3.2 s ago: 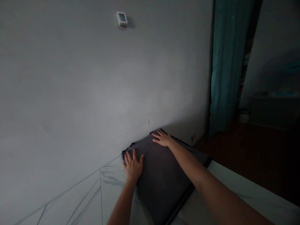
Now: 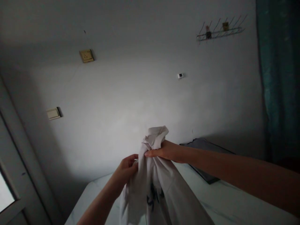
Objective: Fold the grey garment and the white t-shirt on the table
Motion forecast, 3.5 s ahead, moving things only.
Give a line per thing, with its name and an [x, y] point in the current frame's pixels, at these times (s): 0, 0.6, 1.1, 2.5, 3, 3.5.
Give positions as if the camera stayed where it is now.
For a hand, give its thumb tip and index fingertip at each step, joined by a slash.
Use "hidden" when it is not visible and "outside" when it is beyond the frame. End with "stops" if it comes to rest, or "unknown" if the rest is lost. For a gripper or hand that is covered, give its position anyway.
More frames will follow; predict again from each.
white printed t-shirt: [157, 187] [138, 170] [143, 172] [131, 158] [151, 186] [151, 189]
left hand: [143, 161]/[143, 158] [104, 117]/[103, 118] [105, 131]/[99, 132] unknown
right hand: [146, 155]/[144, 151] [166, 110]/[165, 111] [163, 107]/[164, 110] [172, 56]/[170, 63] [161, 140]/[163, 141] [158, 154]/[157, 156]

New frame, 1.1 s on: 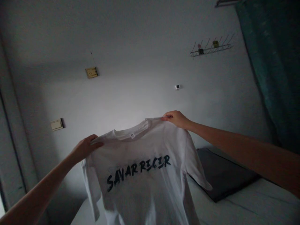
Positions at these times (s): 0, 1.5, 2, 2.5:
white printed t-shirt: [142, 187] [129, 172] [152, 204] [153, 208]
right hand: [161, 118]/[162, 121] [165, 74]/[165, 79] [162, 150]/[164, 152] [160, 165]/[158, 168]

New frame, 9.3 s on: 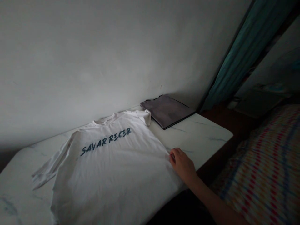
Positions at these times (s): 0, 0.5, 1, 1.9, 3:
right hand: [172, 155]/[171, 156] [173, 155]/[171, 156] [163, 147]/[163, 147] [156, 137]/[155, 138] [155, 137]/[154, 138]

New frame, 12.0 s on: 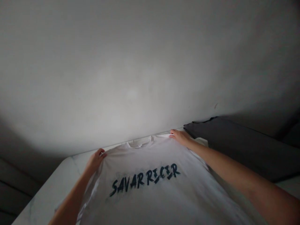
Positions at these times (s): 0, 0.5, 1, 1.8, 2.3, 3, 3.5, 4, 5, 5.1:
white printed t-shirt: [148, 197] [149, 197] [144, 192] [143, 186] [139, 187] [164, 191] [156, 194] [148, 203] outside outside
left hand: [106, 153]/[106, 154] [127, 153]/[130, 148] [184, 148]/[182, 141] [178, 139]/[179, 136] [178, 139]/[180, 135] [177, 136]/[177, 134] [170, 141]/[172, 135] [122, 164]/[123, 158] outside/[138, 224] outside
right hand: [170, 136]/[170, 135] [187, 134]/[190, 135] [197, 132]/[196, 131] [204, 150]/[204, 151] [216, 150]/[215, 145] [197, 128]/[201, 129] [182, 138]/[180, 136] [160, 178]/[154, 164] outside/[170, 202] outside

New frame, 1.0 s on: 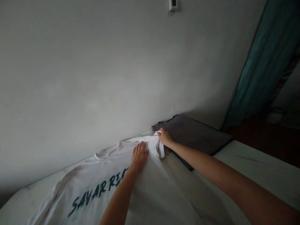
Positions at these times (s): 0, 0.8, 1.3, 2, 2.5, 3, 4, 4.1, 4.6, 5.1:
white printed t-shirt: [110, 203] [108, 197] [104, 200] [130, 195] [122, 201] [114, 213] outside outside outside outside
left hand: [147, 150]/[146, 143] [145, 141]/[146, 139] [145, 142]/[147, 137] [144, 139]/[144, 137] [137, 145]/[139, 139] [86, 181]/[89, 173] outside outside unknown
right hand: [158, 132]/[158, 131] [161, 147]/[161, 148] [170, 145]/[170, 142] [156, 129]/[159, 129] [144, 140]/[144, 139] [122, 184]/[120, 171] outside/[124, 205] outside outside outside

